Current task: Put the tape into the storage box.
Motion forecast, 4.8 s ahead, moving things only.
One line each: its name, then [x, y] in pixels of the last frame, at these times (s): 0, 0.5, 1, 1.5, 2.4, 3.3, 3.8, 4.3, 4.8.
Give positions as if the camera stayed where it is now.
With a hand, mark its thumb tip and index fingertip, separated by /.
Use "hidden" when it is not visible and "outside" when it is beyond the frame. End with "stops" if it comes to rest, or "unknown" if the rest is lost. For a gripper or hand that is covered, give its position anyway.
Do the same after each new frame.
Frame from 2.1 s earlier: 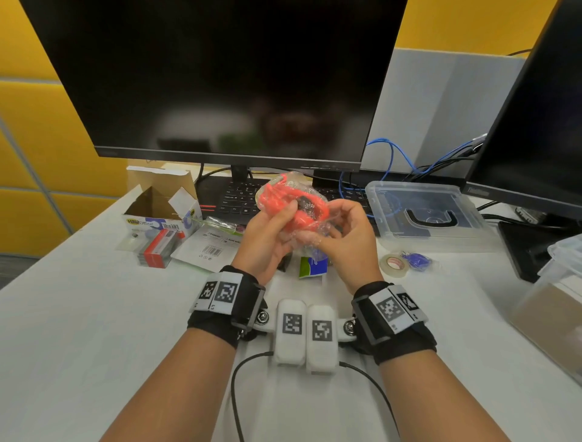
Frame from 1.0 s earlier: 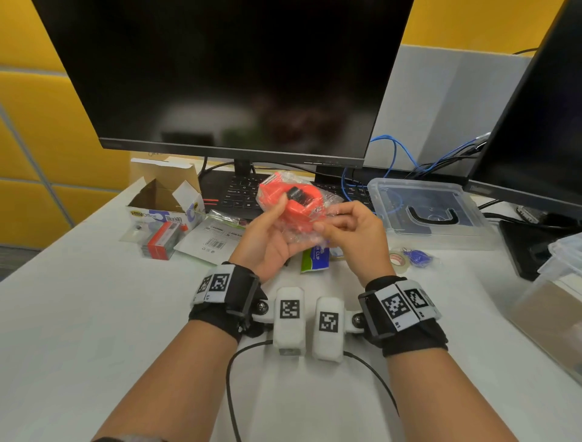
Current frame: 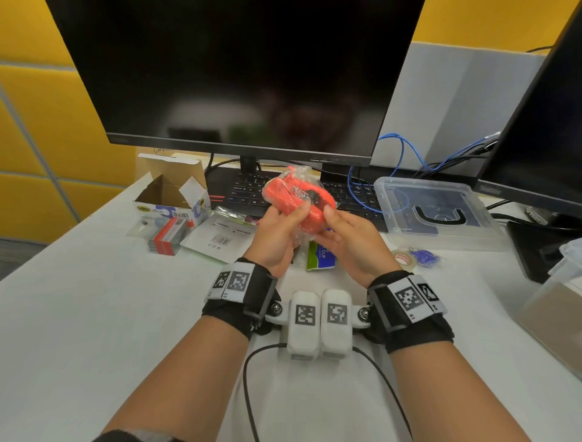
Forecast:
orange tape dispenser in plastic wrap: [298, 199] [304, 202] [308, 201] [311, 201] [317, 203] [392, 174] [388, 174] [396, 148] [366, 161]
white and blue cardboard tape dispenser box: [173, 196] [173, 196] [173, 196] [156, 188] [149, 191] [341, 206] [335, 211] [319, 195] [315, 212]
left hand: [309, 204]/[315, 195] [309, 209]/[315, 202] [284, 177]/[272, 181] [136, 187]/[122, 174] [193, 193]/[191, 204] [317, 171]/[327, 168] [330, 201]/[325, 188] [308, 201]/[301, 175] [292, 211]/[287, 175]
right hand: [324, 210]/[310, 208] [325, 216]/[314, 214] [329, 214]/[315, 205] [335, 215]/[321, 207] [339, 215]/[325, 209] [409, 193]/[379, 188] [403, 198]/[379, 191] [418, 186]/[384, 156] [387, 182]/[372, 167]

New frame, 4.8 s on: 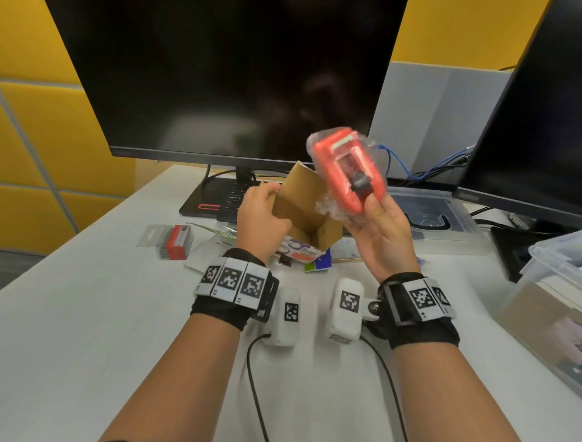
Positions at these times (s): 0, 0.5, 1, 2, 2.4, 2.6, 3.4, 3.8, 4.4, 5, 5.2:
orange tape dispenser in plastic wrap: [348, 170] [311, 218] [305, 227] [308, 229] [308, 230] [312, 225] [306, 215] [306, 213] [299, 215] [303, 217] [304, 214]
white and blue cardboard tape dispenser box: [305, 219] [295, 224] [296, 212] [300, 242] [299, 249] [303, 246] [299, 236] [297, 234] [300, 230] [301, 228] [303, 226]
left hand: [283, 218]/[278, 184] [265, 208]/[262, 181] [274, 209]/[265, 182] [283, 213]/[283, 209] [280, 213]/[289, 210] [279, 207]/[291, 207] [277, 200]/[292, 202] [282, 204]/[299, 203] [282, 208]/[294, 205] [286, 211]/[296, 205] [265, 200]/[294, 204]
right hand: [366, 189]/[355, 176] [328, 233]/[326, 203] [320, 218]/[319, 208] [330, 205]/[328, 199] [312, 248]/[315, 213] [320, 236]/[324, 210] [310, 228]/[326, 202] [314, 229]/[318, 199] [320, 212]/[315, 204] [343, 197]/[332, 200] [358, 194]/[355, 185]

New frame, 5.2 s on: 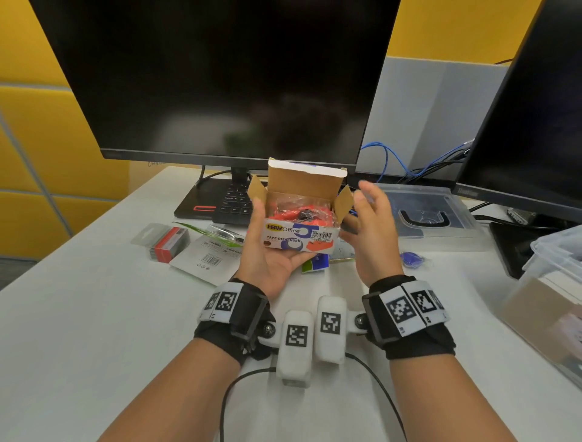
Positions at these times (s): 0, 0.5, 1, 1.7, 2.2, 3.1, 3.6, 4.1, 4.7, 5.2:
orange tape dispenser in plastic wrap: [302, 213] [296, 219] [306, 225] hidden hidden hidden hidden hidden hidden hidden
white and blue cardboard tape dispenser box: [301, 226] [302, 232] [304, 236] [299, 233] [301, 233] [302, 238] [319, 234] [417, 169] outside outside
left hand: [261, 201]/[292, 203] [251, 205]/[300, 212] [283, 215]/[306, 213] [263, 207]/[298, 210] [269, 204]/[301, 209] [286, 220]/[303, 218] [303, 221]/[318, 218] [419, 152]/[421, 155] [556, 152]/[556, 186] [543, 238]/[522, 237]
right hand: [357, 192]/[353, 182] [320, 221]/[332, 195] [326, 222]/[340, 184] [316, 216]/[314, 201] [315, 218]/[315, 208] [313, 226]/[310, 220] [335, 228]/[338, 215] [463, 190]/[435, 191] outside outside

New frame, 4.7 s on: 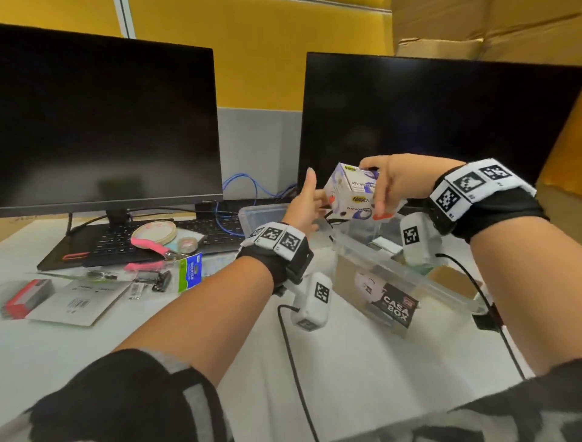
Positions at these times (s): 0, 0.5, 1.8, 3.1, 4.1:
white and blue cardboard tape dispenser box: [351, 192] [369, 219] [375, 236] stops
small red and grey staples pack: [25, 298] [25, 298] [25, 298] [41, 282] [121, 201]
left hand: [315, 172]/[334, 192] [339, 227]/[335, 229] [357, 229]/[349, 230] [45, 292]/[25, 288] [114, 199]/[93, 158]
right hand: [383, 216]/[370, 207] [401, 230]/[378, 219] [394, 217]/[377, 213] [115, 307]/[91, 291] [113, 163]/[117, 189]

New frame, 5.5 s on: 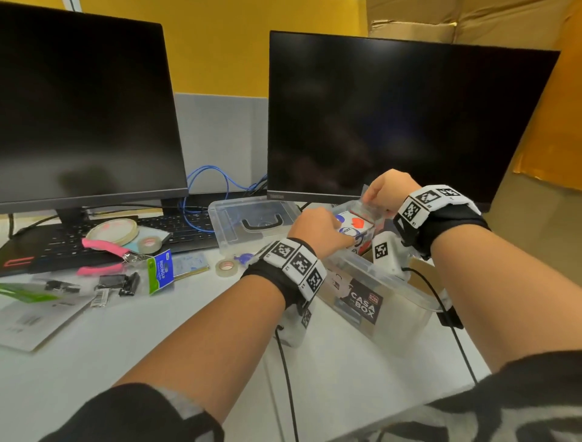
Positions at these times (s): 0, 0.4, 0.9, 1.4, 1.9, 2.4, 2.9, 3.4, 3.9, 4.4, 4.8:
flat white and green card package: [33, 314] [33, 314] [33, 314] [33, 314] [43, 306] [53, 297] [54, 303] [73, 246] [322, 216] [412, 226] [387, 231]
clear plastic Casa Box storage box: [377, 287] [377, 287] [377, 287] [377, 287] [377, 287] [377, 287] [377, 287] [377, 287] [377, 287] [366, 290] [323, 286]
left hand: [353, 235]/[336, 221] [354, 232]/[331, 221] [355, 232]/[331, 220] [314, 195]/[312, 192] [78, 233]/[89, 220] [74, 305]/[55, 278] [57, 333]/[54, 284] [80, 226]/[96, 226] [340, 158]/[341, 161] [383, 242]/[354, 226] [321, 245]/[290, 245]
right hand: [366, 205]/[368, 201] [366, 207]/[362, 205] [365, 216]/[361, 208] [336, 169]/[334, 166] [156, 236]/[159, 237] [110, 285]/[87, 274] [95, 300]/[75, 275] [94, 225]/[85, 208] [345, 155]/[331, 156] [430, 184]/[425, 183] [401, 206]/[387, 205]

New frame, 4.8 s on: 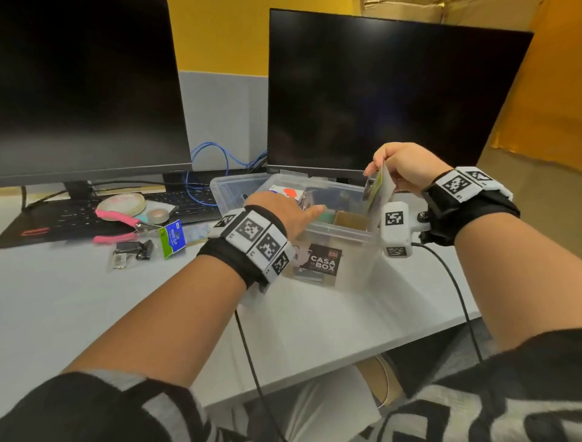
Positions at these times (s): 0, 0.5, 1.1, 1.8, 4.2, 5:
flat white and green card package: [378, 192] [356, 214] [353, 221] [357, 217] hidden hidden
left hand: [320, 207]/[291, 210] [341, 206]/[335, 204] [334, 214]/[326, 210] [344, 221]/[334, 217] [322, 213]/[321, 204] [263, 162]/[273, 161]
right hand: [390, 173]/[379, 170] [368, 192]/[357, 198] [349, 209]/[353, 208] [346, 196]/[348, 196] [346, 219]/[342, 205] [302, 158]/[291, 159]

